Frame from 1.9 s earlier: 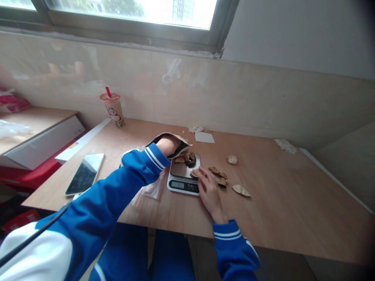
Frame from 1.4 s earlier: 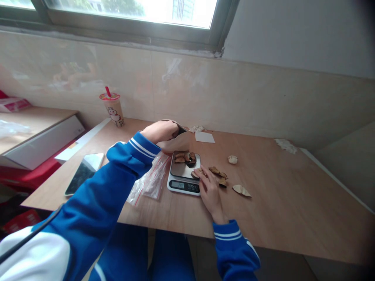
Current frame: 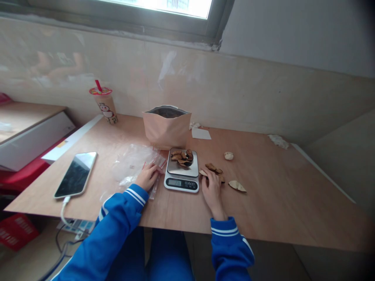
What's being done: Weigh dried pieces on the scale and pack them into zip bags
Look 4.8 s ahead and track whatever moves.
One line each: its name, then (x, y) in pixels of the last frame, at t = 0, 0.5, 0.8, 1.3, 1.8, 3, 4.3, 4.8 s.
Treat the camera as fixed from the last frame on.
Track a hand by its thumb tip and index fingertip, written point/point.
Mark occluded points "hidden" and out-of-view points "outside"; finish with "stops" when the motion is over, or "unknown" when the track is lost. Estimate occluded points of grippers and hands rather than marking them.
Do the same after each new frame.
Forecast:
dark-backed dried piece: (213, 168) (213, 168) (213, 168) (212, 171) (172, 169) (179, 166) (187, 173) (213, 170)
right hand: (205, 177)/(201, 169) (204, 176)/(202, 169) (211, 175)/(207, 167) (216, 176)/(216, 172) (179, 172)/(177, 172) (206, 183)/(203, 174) (192, 173)/(189, 173) (221, 188)/(220, 180)

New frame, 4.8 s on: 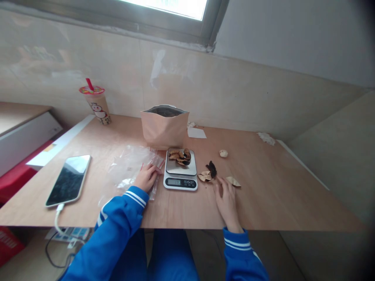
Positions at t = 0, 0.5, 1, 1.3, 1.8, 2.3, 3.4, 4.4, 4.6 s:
clear zip bag with red seal: (137, 166) (137, 166) (137, 166) (137, 166) (137, 166) (141, 168) (154, 166) (155, 156) (153, 155)
tan dried piece: (204, 176) (204, 176) (204, 176) (204, 176) (204, 176) (214, 178) stops
curled brown dried piece: (218, 181) (186, 163) (188, 166) (188, 166) (188, 166) (188, 166) hidden (182, 163) (187, 162)
left hand: (156, 171)/(161, 174) (156, 172)/(161, 174) (156, 171)/(161, 174) (156, 171)/(161, 174) (156, 171)/(161, 174) (145, 167)/(147, 166) (138, 157)/(137, 168) (149, 151)/(148, 160) (148, 150)/(147, 159)
right hand: (218, 185)/(217, 177) (186, 165)/(183, 154) (207, 182)/(206, 170) (204, 182)/(201, 173) (206, 182)/(202, 173) (211, 181)/(213, 172) (174, 162)/(174, 171) (178, 164)/(179, 162) (180, 159)/(181, 157)

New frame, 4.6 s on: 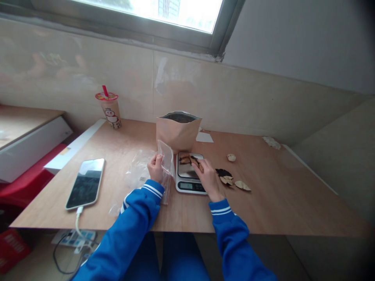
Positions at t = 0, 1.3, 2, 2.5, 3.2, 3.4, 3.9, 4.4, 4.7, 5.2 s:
clear zip bag with red seal: (166, 159) (168, 162) (168, 161) (170, 160) (168, 162) (169, 162) (170, 164) (180, 168) (181, 173) (184, 176)
bunch of brown dried pieces: (190, 161) (171, 159) (167, 160) (169, 161) (167, 161) (167, 162) (167, 162) (180, 180) (183, 185) (184, 188)
tan and dark dried slice: hidden hidden (184, 161) (186, 153) (173, 163) (175, 164) (170, 159) hidden hidden hidden
left hand: (162, 154)/(160, 163) (166, 157)/(168, 166) (160, 154)/(162, 163) (162, 154)/(164, 164) (158, 154)/(161, 164) (160, 155)/(161, 165) (163, 152)/(165, 162) (173, 166)/(180, 170) (163, 170)/(161, 162) (179, 184)/(176, 172)
right hand: (194, 163)/(193, 161) (170, 147)/(172, 155) (181, 164)/(180, 157) (185, 142)/(180, 147) (171, 156)/(170, 156) (172, 157)/(172, 157) (175, 159)/(170, 162) (184, 168)/(179, 162) (198, 167)/(197, 169) (204, 170)/(196, 171)

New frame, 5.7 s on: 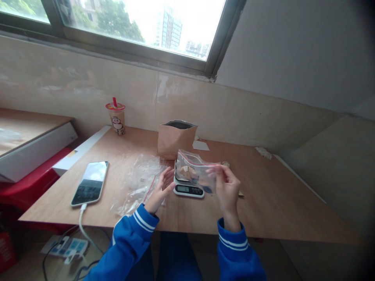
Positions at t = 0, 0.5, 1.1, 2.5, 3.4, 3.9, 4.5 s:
clear zip bag with red seal: (196, 173) (188, 189) (187, 190) (187, 194) stops
bunch of brown dried pieces: (195, 177) (188, 193) (187, 193) (187, 196) (187, 196) (188, 197) (188, 199)
left hand: (174, 182)/(172, 168) (175, 175)/(176, 176) (173, 179)/(173, 177) (175, 183)/(174, 183) (179, 184)/(177, 185) (180, 185)/(178, 185) (181, 189)/(178, 189)
right hand: (212, 168)/(206, 170) (208, 176)/(201, 180) (207, 184)/(203, 183) (205, 186)/(202, 186) (200, 187)/(198, 186) (202, 187)/(200, 186) (201, 190)/(197, 188)

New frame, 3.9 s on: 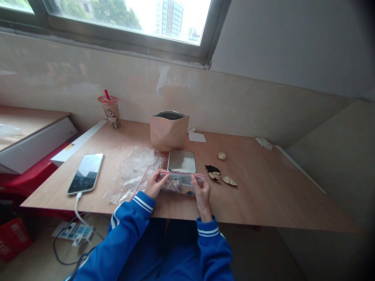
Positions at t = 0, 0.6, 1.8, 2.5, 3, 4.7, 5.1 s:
clear zip bag with red seal: (179, 183) (178, 185) (171, 185) (175, 188) (196, 181) (210, 159) (210, 159)
bunch of brown dried pieces: (179, 187) (178, 188) (170, 187) (174, 190) (197, 185) (211, 159) (211, 159)
round pale dried piece: (221, 156) (221, 156) (221, 156) (221, 156) (221, 156) (232, 140) (189, 155)
tan dried piece: (214, 176) (214, 176) (214, 176) (214, 176) (214, 176) (214, 176) (206, 172)
left hand: (170, 175)/(170, 175) (171, 178)/(169, 178) (167, 178)/(167, 177) (161, 173)/(167, 175) (162, 172)/(171, 177) (167, 170)/(170, 185) (164, 170)/(168, 184)
right hand: (193, 176)/(192, 176) (190, 179)/(188, 178) (176, 177)/(175, 181) (190, 177)/(187, 182) (215, 166)/(209, 174) (226, 142)/(227, 142) (196, 161)/(195, 155)

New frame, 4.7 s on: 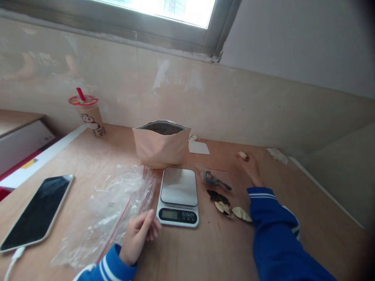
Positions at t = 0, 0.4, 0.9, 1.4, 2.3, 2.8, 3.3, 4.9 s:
round pale dried piece: (243, 156) (188, 183) stops
tan dried piece: (222, 208) (211, 204) (196, 199) (181, 194) (186, 193) stops
dark-backed dried piece: (217, 197) (217, 197) (194, 193) (171, 188) stops
left hand: (154, 211)/(159, 230) (150, 212)/(157, 228) (148, 211)/(154, 225) (149, 212)/(156, 225) (152, 214)/(157, 228) (148, 215)/(155, 227) (165, 129)/(168, 115) unknown
right hand: (235, 157)/(236, 156) (197, 190)/(196, 178) (218, 203)/(208, 190) (177, 195)/(169, 182) (239, 223)/(237, 211) (237, 222)/(240, 213) (239, 223)/(239, 214) (238, 223)/(237, 214)

